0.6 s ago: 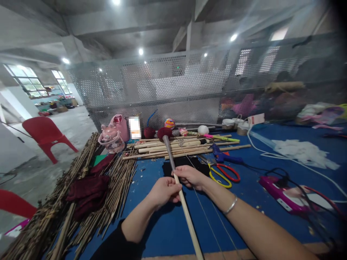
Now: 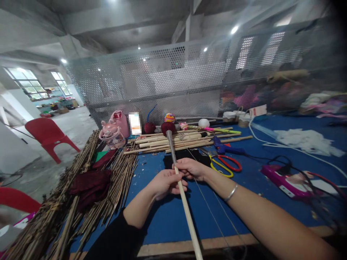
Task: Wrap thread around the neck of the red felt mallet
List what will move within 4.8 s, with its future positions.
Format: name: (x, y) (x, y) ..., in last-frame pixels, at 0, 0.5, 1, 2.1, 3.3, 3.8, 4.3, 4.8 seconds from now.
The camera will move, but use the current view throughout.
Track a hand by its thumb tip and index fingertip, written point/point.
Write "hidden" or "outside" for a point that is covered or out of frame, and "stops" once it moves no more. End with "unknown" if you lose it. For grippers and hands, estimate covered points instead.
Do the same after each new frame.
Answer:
thin grey thread: (208, 205) (209, 208) (209, 209) stops
left hand: (183, 174)/(183, 177) (183, 175)/(181, 179) (183, 175)/(181, 178) (184, 173)/(182, 179) (184, 176)/(175, 183) (183, 173)/(177, 182) (184, 173)/(176, 179) (185, 174)/(177, 182)

